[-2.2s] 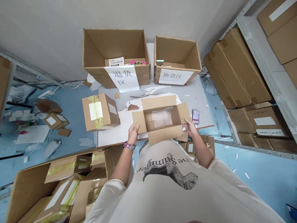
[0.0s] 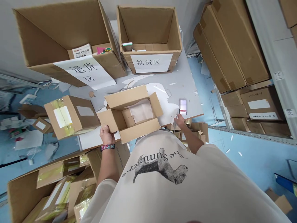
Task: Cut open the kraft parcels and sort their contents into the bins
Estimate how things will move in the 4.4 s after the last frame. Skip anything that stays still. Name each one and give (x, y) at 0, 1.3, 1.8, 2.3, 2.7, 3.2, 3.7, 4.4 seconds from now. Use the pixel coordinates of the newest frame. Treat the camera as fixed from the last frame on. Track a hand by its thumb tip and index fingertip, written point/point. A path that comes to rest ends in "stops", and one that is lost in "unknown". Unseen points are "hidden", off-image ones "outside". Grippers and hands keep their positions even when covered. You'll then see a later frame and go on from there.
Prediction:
open cardboard box: (132, 115) (137, 113) (132, 115) (137, 114) (143, 111) (200, 134) (220, 154) hidden
white paper scrap: (176, 116) (173, 101) (138, 108) (134, 115) (134, 115) (134, 115) (134, 115) hidden
left hand: (107, 123)/(107, 125) (110, 123)/(111, 123) (110, 123)/(111, 122) (115, 123)/(116, 122) (115, 114)/(115, 109) (176, 116)/(174, 113) (203, 131)/(201, 126) (162, 118)/(160, 113)
right hand: (175, 118)/(177, 117) (173, 100)/(172, 102) (129, 109)/(132, 101) unknown

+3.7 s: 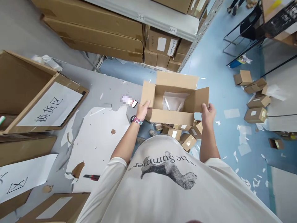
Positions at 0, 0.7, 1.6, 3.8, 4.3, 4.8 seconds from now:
kraft parcel with yellow tape: (53, 209) (53, 209) (53, 209) outside outside (52, 193)
left hand: (150, 100)/(148, 98) (116, 131)/(114, 128) (92, 183)/(93, 179) unknown
right hand: (203, 104)/(203, 104) (145, 98)/(145, 95) (80, 149)/(83, 145) (46, 219)/(35, 216) (46, 219)/(38, 217) (55, 171)/(53, 163)

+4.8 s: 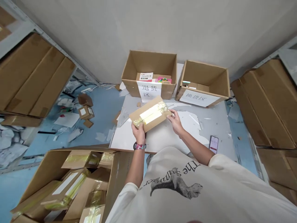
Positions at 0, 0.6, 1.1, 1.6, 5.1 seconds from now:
kraft parcel with yellow tape: (150, 115) (177, 127) (176, 125) (176, 132) (171, 130)
left hand: (141, 123)/(136, 119) (166, 129)/(161, 123) (159, 126)/(159, 125) unknown
right hand: (167, 115)/(168, 109) (188, 137)/(188, 132) (192, 135)/(190, 130) (190, 132)/(188, 130) (183, 134)/(182, 128)

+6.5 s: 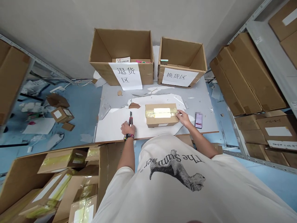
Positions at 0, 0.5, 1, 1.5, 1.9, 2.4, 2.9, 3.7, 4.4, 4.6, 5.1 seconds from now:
red and black utility knife: (131, 120) (130, 119) (165, 108) (162, 112) (156, 113) (156, 113) (164, 112) (179, 110) (188, 112) (187, 111) (190, 114)
left hand: (134, 124)/(129, 121) (133, 117)/(134, 121) (144, 112)/(147, 114) (152, 121)/(148, 109) stops
right hand: (176, 114)/(176, 111) (175, 111)/(175, 107) (160, 106)/(162, 106) (165, 115)/(162, 110) (159, 115)/(155, 113) (160, 113)/(157, 112) (169, 112)/(165, 113) (184, 112)/(178, 112) (192, 115)/(187, 114) (194, 114)/(188, 113) (196, 117)/(189, 114)

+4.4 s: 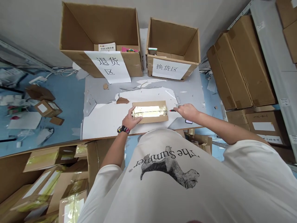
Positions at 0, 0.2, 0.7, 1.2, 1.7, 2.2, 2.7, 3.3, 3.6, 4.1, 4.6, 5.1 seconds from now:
red and black utility knife: (175, 110) (175, 110) (179, 111) (179, 111) (177, 112) (179, 108) (156, 109) (127, 115) (123, 114) (121, 117) (125, 116) (125, 115)
left hand: (141, 117)/(134, 108) (141, 117)/(134, 107) (142, 118)/(135, 107) (141, 118)/(135, 107) (140, 118)/(133, 107) (139, 119)/(133, 107) (139, 121)/(136, 108) (127, 113)/(132, 112) (121, 118)/(126, 114) (121, 120)/(126, 116) (124, 118)/(127, 116) (124, 116)/(127, 116)
right hand: (181, 113)/(176, 111) (183, 111)/(177, 110) (185, 114)/(179, 110) (182, 113)/(178, 109) (180, 114)/(175, 111) (182, 112)/(180, 108) (156, 114)/(156, 111) (139, 120)/(139, 115) (140, 126)/(142, 114) stops

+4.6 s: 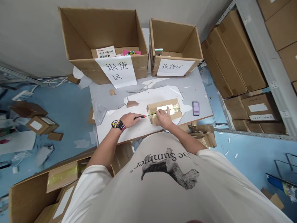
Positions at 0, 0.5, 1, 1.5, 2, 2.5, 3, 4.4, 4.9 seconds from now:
red and black utility knife: (141, 117) (141, 116) (143, 118) (143, 119) (144, 118) (145, 118) (145, 119) (146, 124) (148, 123)
left hand: (141, 119)/(142, 117) (141, 118)/(142, 117) (144, 119)/(139, 123) (144, 119)/(142, 123) (145, 119)/(142, 123) (145, 119)/(142, 124) (146, 120)/(145, 123) (145, 126)/(146, 132) (146, 125)/(147, 128)
right hand: (157, 124)/(155, 114) (157, 123)/(155, 115) (157, 123)/(156, 114) (156, 115)/(157, 114) stops

